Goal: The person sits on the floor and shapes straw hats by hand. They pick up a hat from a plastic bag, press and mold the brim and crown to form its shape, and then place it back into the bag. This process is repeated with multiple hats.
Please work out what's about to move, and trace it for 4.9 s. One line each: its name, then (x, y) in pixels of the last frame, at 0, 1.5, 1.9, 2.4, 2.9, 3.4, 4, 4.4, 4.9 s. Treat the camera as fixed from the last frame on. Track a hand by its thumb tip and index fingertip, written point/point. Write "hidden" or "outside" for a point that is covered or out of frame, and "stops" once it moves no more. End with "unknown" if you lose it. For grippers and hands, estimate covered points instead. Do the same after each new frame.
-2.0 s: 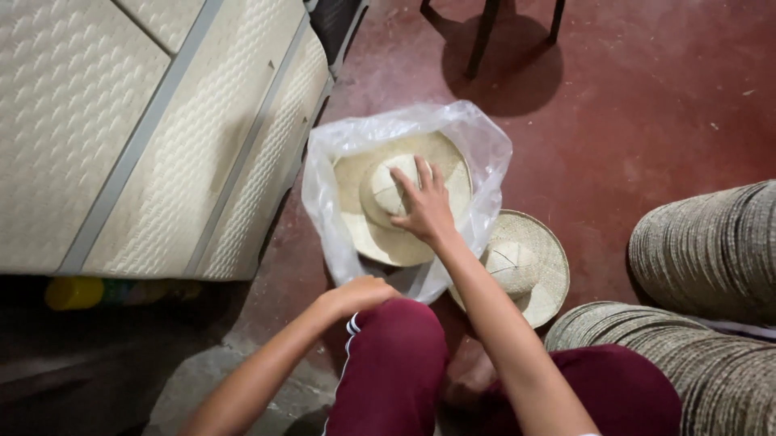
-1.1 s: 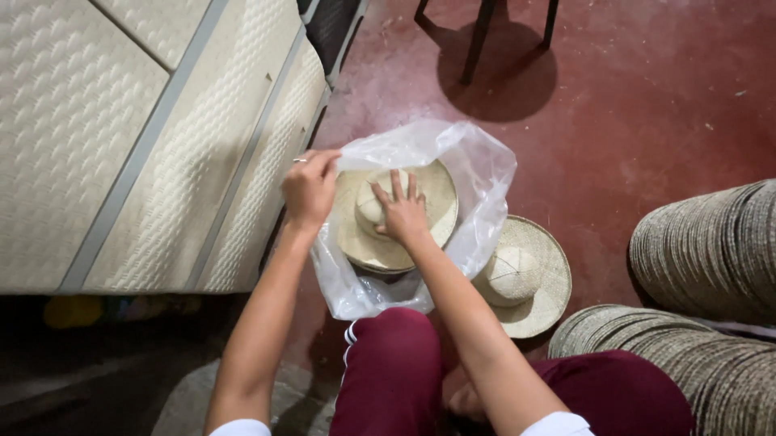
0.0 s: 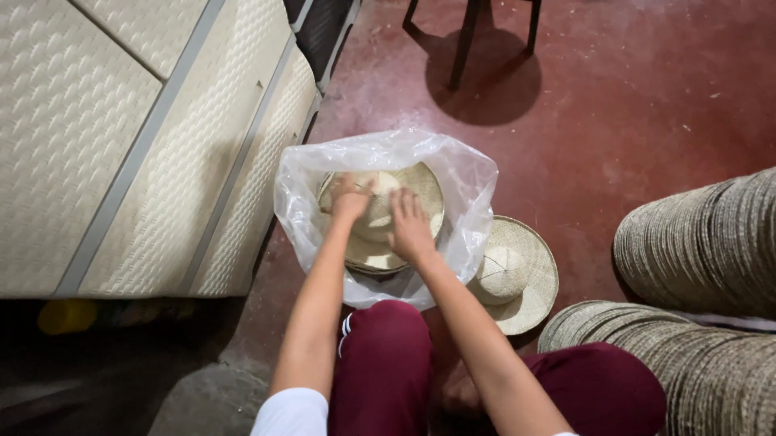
woven straw hat: (502, 274) (502, 274) (503, 271) (508, 264) (514, 271) (561, 218) (596, 158) (572, 225) (550, 250)
left hand: (375, 178)/(351, 171) (497, 282)/(491, 271) (480, 321)/(475, 307) (467, 314)/(465, 306) (478, 309)/(488, 300) (468, 319)/(478, 312) (601, 153)/(545, 118) (547, 166)/(553, 158) (554, 197)/(554, 185)
right hand: (389, 237)/(392, 191) (454, 307)/(458, 306) (465, 300)/(468, 303) (469, 288)/(474, 289) (476, 291)/(480, 289) (579, 214)/(573, 203) (554, 202)/(562, 202) (644, 187)/(647, 177) (623, 180)/(617, 203)

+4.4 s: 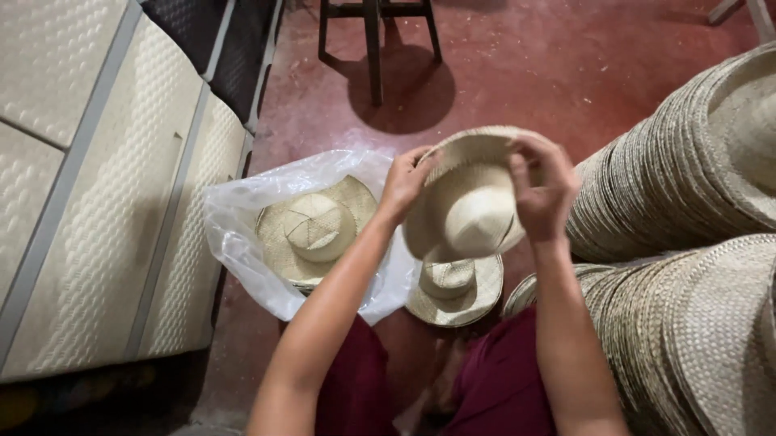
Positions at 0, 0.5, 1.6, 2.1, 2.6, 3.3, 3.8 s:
woven straw hat: (474, 202) (461, 229) (486, 212) (491, 208) (475, 203) (465, 226) (461, 219)
left hand: (441, 155)/(446, 147) (448, 180)/(446, 169) (465, 164)/(465, 151) (478, 167)/(481, 156) (472, 174)/(472, 160) (472, 178)/(475, 171) (473, 179)/(473, 172)
right hand: (515, 155)/(512, 146) (507, 154)/(509, 175) (509, 159)/(511, 153) (473, 167)/(481, 156) (527, 149)/(511, 159) (483, 179)/(485, 170) (508, 163)/(502, 163)

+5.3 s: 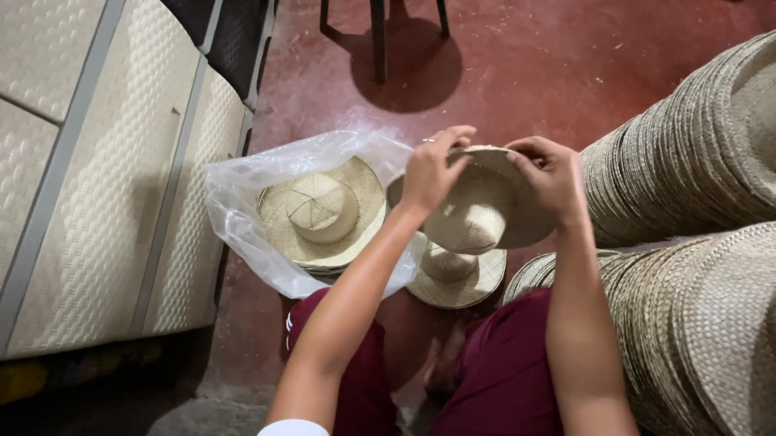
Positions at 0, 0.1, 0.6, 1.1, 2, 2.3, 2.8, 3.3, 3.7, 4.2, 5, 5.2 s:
woven straw hat: (470, 203) (468, 205) (466, 191) (462, 193) (457, 208) (457, 214) (467, 208) (473, 203) (475, 195) (473, 179) (475, 197) (472, 201)
left hand: (473, 160)/(474, 137) (461, 158)/(469, 145) (470, 148)/(475, 149) (471, 151)/(478, 149) (487, 167)/(483, 162) (495, 170)/(487, 171) (484, 170)/(481, 167) (469, 148)/(470, 150) (484, 164)/(476, 149) (464, 151)/(462, 155) (474, 153)/(477, 149) (479, 153)/(481, 148)
right hand: (504, 157)/(505, 148) (505, 162)/(506, 151) (500, 164)/(503, 140) (501, 152)/(503, 152) (490, 163)/(491, 158) (493, 163)/(494, 159) (506, 160)/(512, 139) (510, 155)/(505, 154) (511, 154)/(509, 145) (502, 169)/(510, 142) (499, 145)/(500, 150) (506, 146)/(507, 152)

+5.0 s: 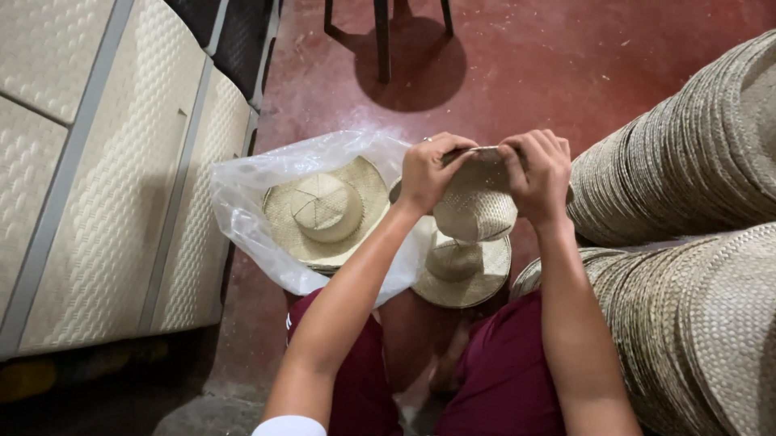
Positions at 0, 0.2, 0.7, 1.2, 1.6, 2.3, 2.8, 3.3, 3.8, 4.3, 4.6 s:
woven straw hat: (477, 196) (474, 200) (474, 202) (470, 197) (467, 193) (492, 171) (488, 167) (468, 139) (472, 129) (469, 126) (461, 129)
left hand: (475, 152)/(479, 147) (480, 152)/(482, 147) (464, 142)/(467, 149) (463, 138)/(463, 139) (461, 136)/(459, 143) (448, 138)/(455, 139) (436, 138)/(441, 138) (441, 123)/(433, 116) (463, 137)/(440, 114) (449, 130)/(431, 113) (416, 110)/(402, 100)
right hand: (501, 144)/(502, 148) (508, 144)/(509, 151) (523, 140)/(521, 131) (514, 137)/(513, 141) (498, 143)/(499, 128) (481, 164)/(499, 143) (521, 135)/(518, 134) (533, 135)/(538, 109) (508, 139)/(509, 135) (519, 136)/(513, 138) (539, 135)/(540, 147)

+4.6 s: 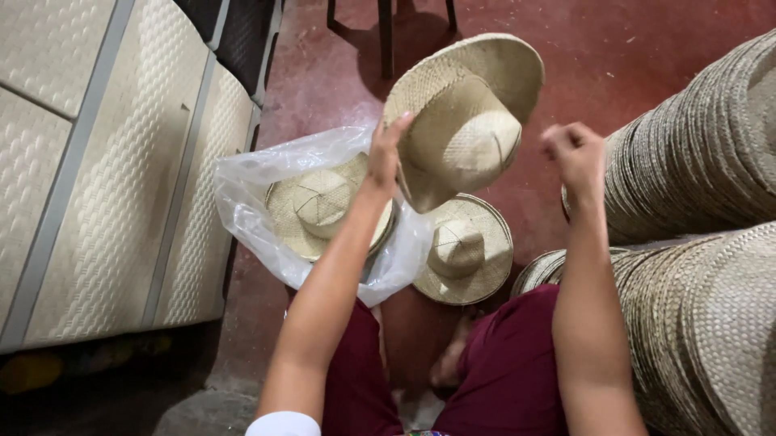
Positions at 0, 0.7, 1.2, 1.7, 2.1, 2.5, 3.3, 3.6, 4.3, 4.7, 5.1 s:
woven straw hat: (464, 124) (467, 138) (476, 153) (487, 134) (468, 197) (463, 212) (467, 212) (472, 205) (463, 213) (470, 211) (487, 223)
left hand: (419, 104)/(405, 94) (400, 118)/(400, 108) (392, 112)/(421, 111) (388, 109)/(388, 101) (441, 134)/(445, 131) (475, 153)/(483, 136) (468, 155)/(474, 149) (474, 155)/(477, 134) (448, 145)/(452, 146) (461, 139)/(466, 143) (463, 149)/(478, 141)
right hand: (544, 129)/(545, 142) (519, 133)/(521, 137) (548, 121)/(556, 108) (576, 129)/(572, 124) (519, 130)/(523, 104) (489, 147)/(491, 139) (532, 119)/(539, 135) (510, 139)/(504, 137) (505, 144)/(502, 145) (514, 135)/(514, 132) (465, 168)/(498, 128)

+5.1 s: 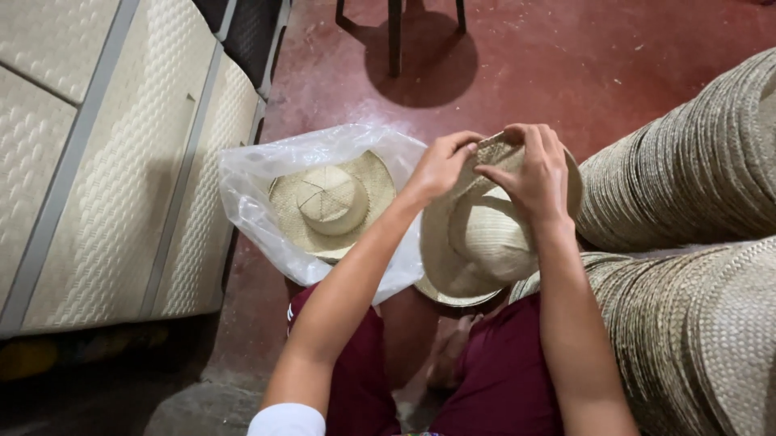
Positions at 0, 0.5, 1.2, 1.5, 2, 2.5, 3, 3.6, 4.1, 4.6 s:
woven straw hat: (495, 225) (487, 230) (467, 216) (469, 214) (471, 212) (472, 215) (465, 213) (458, 212) (472, 217) (483, 197)
left hand: (474, 150)/(489, 142) (497, 153)/(503, 143) (488, 154)/(484, 161) (484, 156)/(485, 161) (478, 157)/(478, 151) (479, 159)/(487, 148) (481, 158)/(485, 152) (478, 154)/(478, 158) (482, 156)/(485, 152) (433, 132)/(438, 134)
right hand: (475, 169)/(510, 131) (506, 144)/(510, 141) (496, 149)/(494, 149) (498, 152)/(497, 151) (515, 146)/(519, 126) (484, 156)/(485, 146) (483, 147)/(494, 149) (486, 150)/(492, 153) (499, 152)/(503, 135) (572, 131)/(569, 130)

